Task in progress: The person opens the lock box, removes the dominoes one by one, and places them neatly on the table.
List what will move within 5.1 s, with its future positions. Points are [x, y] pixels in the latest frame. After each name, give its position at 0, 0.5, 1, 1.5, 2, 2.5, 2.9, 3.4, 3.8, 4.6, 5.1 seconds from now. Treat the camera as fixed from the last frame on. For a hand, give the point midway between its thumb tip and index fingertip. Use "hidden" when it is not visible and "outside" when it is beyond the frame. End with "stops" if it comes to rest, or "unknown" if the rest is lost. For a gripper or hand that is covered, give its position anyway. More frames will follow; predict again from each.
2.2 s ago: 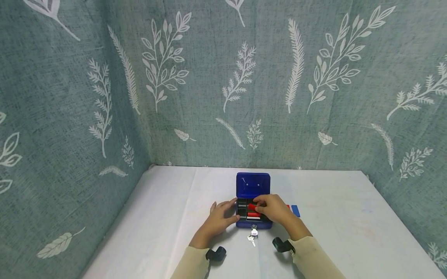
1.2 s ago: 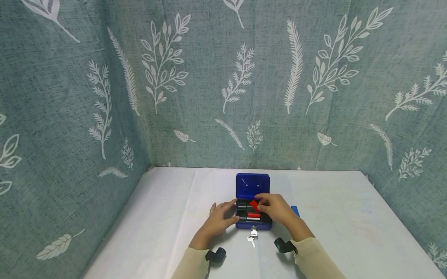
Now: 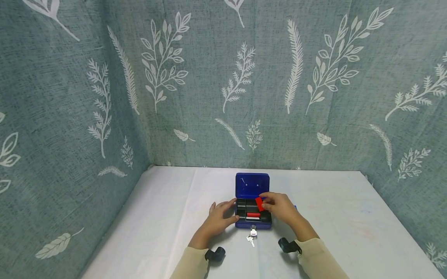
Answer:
red domino: [260, 204] [262, 203] [266, 203] [272, 203] [278, 202] [285, 203] [289, 205] [294, 207] [298, 207] [302, 210] [303, 210]
right hand: [254, 200] [256, 200] [261, 199] [267, 199] [274, 199] [280, 200] [284, 202] [290, 204] [294, 204] [298, 207] [299, 207]

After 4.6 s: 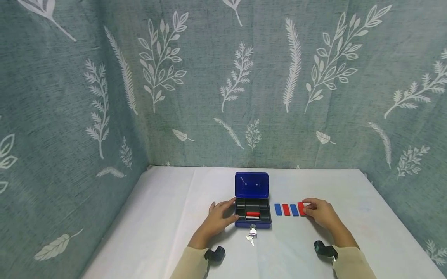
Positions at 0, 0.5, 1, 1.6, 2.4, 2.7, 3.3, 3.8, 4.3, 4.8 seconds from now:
right hand: [297, 206] [298, 206] [294, 207] [294, 208] [296, 205] [290, 204] [273, 205] [261, 204] [249, 205] [243, 207]

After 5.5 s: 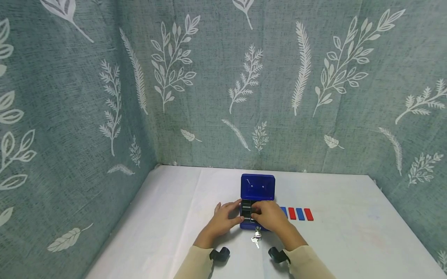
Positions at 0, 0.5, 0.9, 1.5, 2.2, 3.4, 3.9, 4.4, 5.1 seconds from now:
red domino: hidden hidden [255, 214] [255, 213] [258, 211] [267, 203] [270, 203] [276, 202] [284, 202]
right hand: [246, 212] [246, 211] [247, 210] [248, 210] [251, 204] [261, 197] [265, 196] [271, 197] [280, 198]

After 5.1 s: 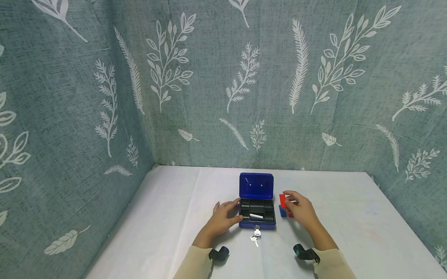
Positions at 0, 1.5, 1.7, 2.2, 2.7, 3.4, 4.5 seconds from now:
red domino: [283, 201] [309, 206] [311, 207] [315, 208] stops
right hand: [279, 196] [304, 202] [306, 202] [310, 204] [312, 206] [312, 208] [310, 211]

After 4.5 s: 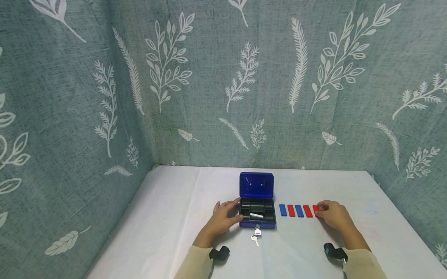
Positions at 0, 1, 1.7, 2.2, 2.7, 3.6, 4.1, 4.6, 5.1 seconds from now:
right hand: [311, 210] [310, 210] [306, 207] [292, 204] [280, 202] [263, 204] [255, 207] [251, 209] [250, 210]

